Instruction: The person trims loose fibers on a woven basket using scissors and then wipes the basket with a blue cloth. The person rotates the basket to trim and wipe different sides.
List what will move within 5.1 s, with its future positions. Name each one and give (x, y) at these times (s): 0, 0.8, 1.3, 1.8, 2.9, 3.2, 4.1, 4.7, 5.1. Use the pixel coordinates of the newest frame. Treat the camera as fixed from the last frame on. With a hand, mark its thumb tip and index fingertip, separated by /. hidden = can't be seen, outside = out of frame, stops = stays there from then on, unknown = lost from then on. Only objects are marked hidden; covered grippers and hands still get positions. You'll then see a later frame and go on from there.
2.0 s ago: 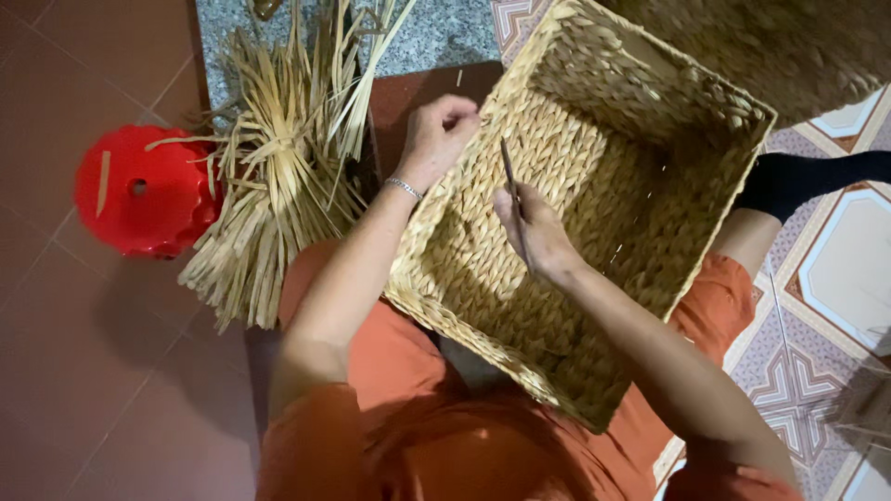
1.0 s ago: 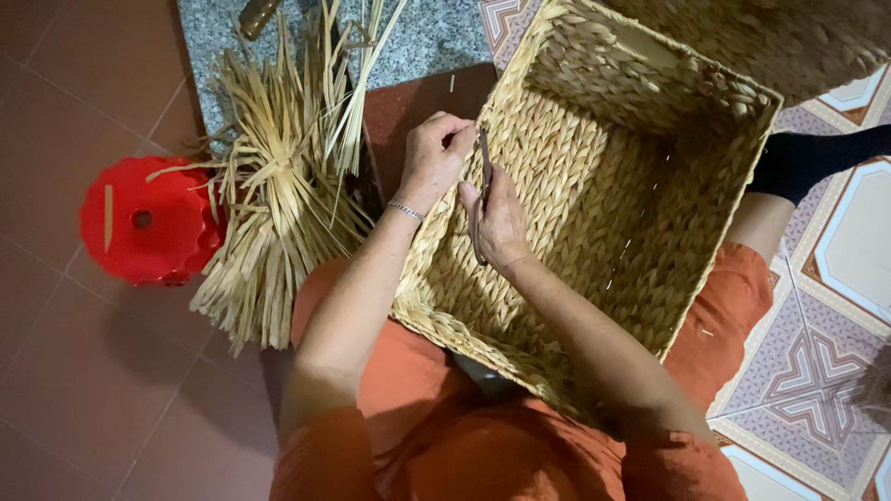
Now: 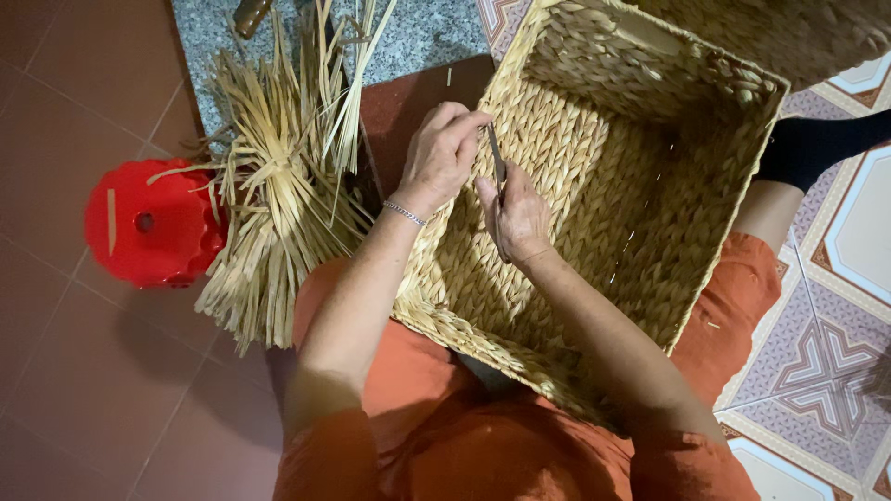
left hand: (471, 129)/(486, 116) (471, 135)/(460, 85) (470, 134)/(471, 96) (478, 128)/(475, 127) (477, 130)/(473, 130) stops
right hand: (480, 183)/(506, 164) (473, 182)/(499, 168) (483, 177)/(495, 180) (477, 181)/(503, 164) (480, 179)/(502, 170) (485, 177)/(500, 178) (479, 181)/(502, 169) (492, 176)/(492, 189) (496, 169)/(478, 188)

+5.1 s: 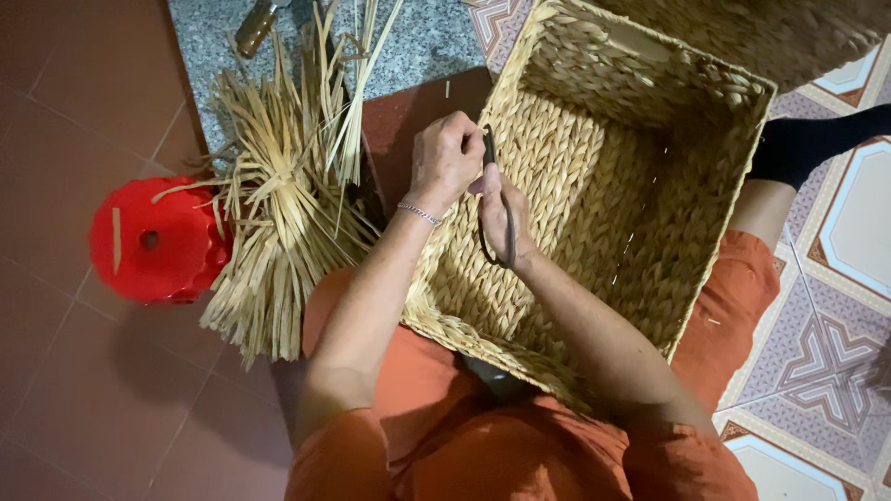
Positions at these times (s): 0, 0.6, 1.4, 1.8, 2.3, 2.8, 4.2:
rectangular woven basket with handle slots: (586, 205) (591, 209) (586, 231) (597, 229) (579, 241) (577, 254) (616, 206)
black metal scissors: (494, 195) (588, 192) (816, 308) (844, 345) (833, 399) (815, 428) (814, 418)
left hand: (476, 130)/(470, 137) (476, 124)/(471, 126) (465, 152)/(465, 146) (486, 170)/(471, 128) (594, 433)/(597, 413) (649, 354)/(652, 354) (567, 324)/(521, 322)
right hand: (492, 170)/(475, 189) (595, 151)/(559, 181) (802, 289)/(781, 287) (830, 315)/(823, 295) (797, 386)/(824, 384) (766, 412)/(800, 397) (634, 371)/(684, 325)

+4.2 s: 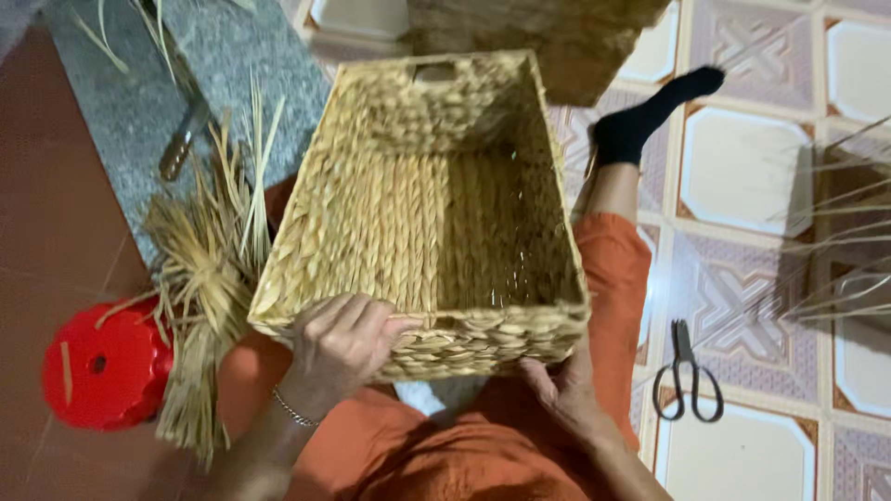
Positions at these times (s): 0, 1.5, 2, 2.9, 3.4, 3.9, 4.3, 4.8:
rectangular woven basket with handle slots: (425, 216) (421, 155) (425, 216) (439, 235) stops
blue cloth: hidden hidden hidden (514, 95) (491, 145) (504, 134) (495, 129) (494, 128)
left hand: (410, 314)/(375, 321) (431, 157)/(401, 158) (498, 308)/(483, 308) (404, 116)/(426, 104) (363, 113)/(367, 90) (366, 122)/(366, 103) (375, 143)/(362, 93) (292, 70)/(307, 55)

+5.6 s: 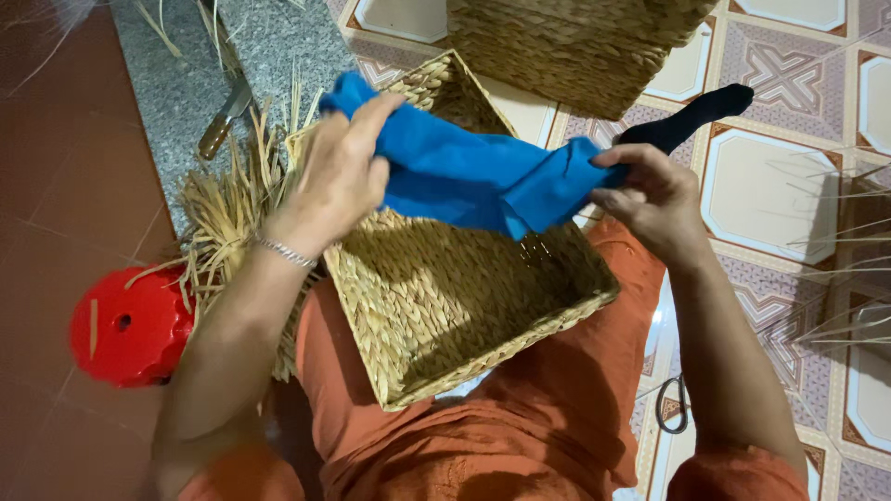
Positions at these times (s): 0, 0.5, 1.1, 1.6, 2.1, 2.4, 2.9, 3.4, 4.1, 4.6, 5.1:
rectangular woven basket with handle slots: (450, 234) (450, 234) (450, 234) (450, 234) (450, 234) (450, 234) (468, 196) (464, 148) (443, 147) (441, 149) (428, 152)
blue cloth: (473, 170) (455, 190) (498, 178) (569, 185) (592, 253) (650, 303) (646, 196) (400, 276) (394, 278) (405, 258) (557, 136)
left hand: (378, 158)/(391, 101) (371, 102)/(366, 77) (449, 113)/(429, 75) (545, 185)/(521, 99) (565, 237)/(563, 167) (437, 410)/(440, 337) (465, 299)/(433, 306) (347, 149)/(334, 183) (325, 159)/(324, 182) (326, 151)/(311, 195) (304, 150)/(310, 188)
right hand: (597, 190)/(601, 161) (590, 235)/(598, 189) (591, 165)/(581, 153) (616, 203)/(631, 160) (613, 272)/(613, 213) (631, 338)/(666, 293) (634, 237)/(664, 191) (405, 303)/(380, 293) (400, 298)/(368, 288) (402, 281)/(378, 256) (529, 203)/(540, 140)

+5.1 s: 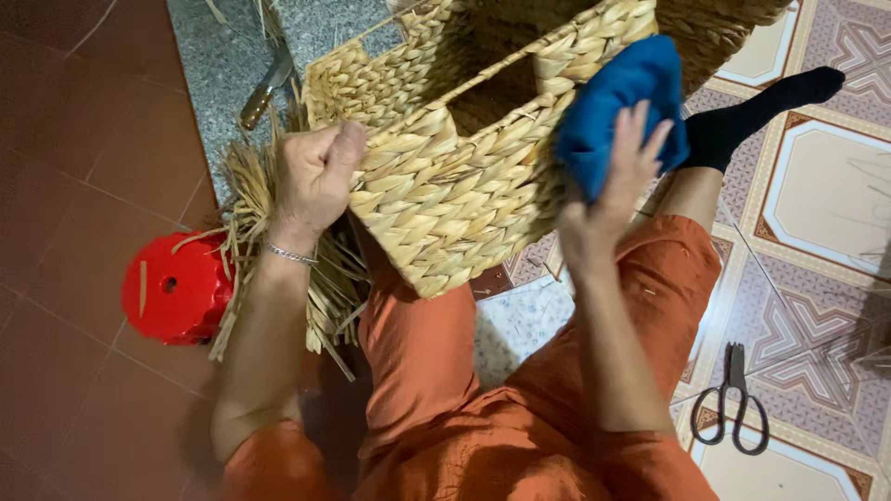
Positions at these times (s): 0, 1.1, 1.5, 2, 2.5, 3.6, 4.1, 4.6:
rectangular woven basket with handle slots: (480, 132) (463, 130) (475, 116) (466, 107) (463, 113) (484, 143) (500, 150) (510, 111)
blue cloth: (622, 118) (487, 232) (464, 222) (591, 146) (608, 149) (599, 191) (619, 217) (622, 216)
left hand: (351, 127)/(354, 166) (337, 126)/(331, 160) (365, 86)/(366, 109) (376, 53)/(364, 90) (399, 56)/(374, 101) (497, 135)/(477, 160) (490, 120)/(469, 170) (359, 22)/(341, 38)
right hand: (581, 190)/(604, 123) (493, 253)/(483, 240) (468, 247)/(448, 223) (592, 187)/(596, 139) (586, 186)/(619, 137) (586, 191)/(595, 175) (626, 196)/(626, 182) (576, 234)/(624, 199)

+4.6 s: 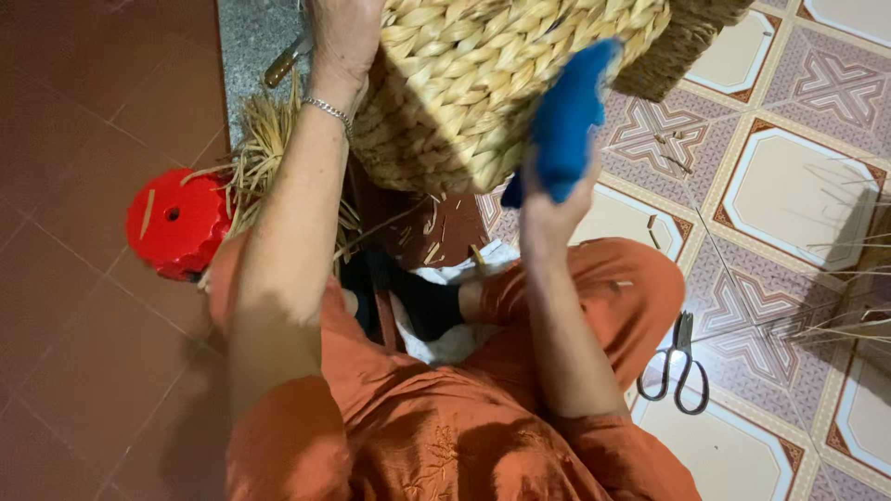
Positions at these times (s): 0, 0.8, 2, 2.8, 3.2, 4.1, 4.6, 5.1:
rectangular woven basket with handle slots: (494, 56) (455, 50) (457, 66) (457, 62) (455, 69) (447, 77) (449, 81) (442, 88)
black metal scissors: (677, 365) (677, 365) (677, 365) (677, 365) (671, 347) (431, 161) (425, 159) (555, 182)
blue cloth: (565, 122) (438, 136) (486, 252) stops
left hand: outside outside/(309, 28) (323, 10)/(332, 7) (369, 83)/(376, 44) (371, 150)/(375, 137) (366, 128)/(349, 135) (370, 130)/(354, 138) (334, 104)/(348, 93)
right hand: (537, 156)/(574, 127) (443, 180)/(443, 141) (606, 265)/(622, 249) (600, 334)/(617, 325) (625, 308)/(649, 295) (431, 193)/(420, 144) (426, 194)/(407, 143) (538, 180)/(559, 151)

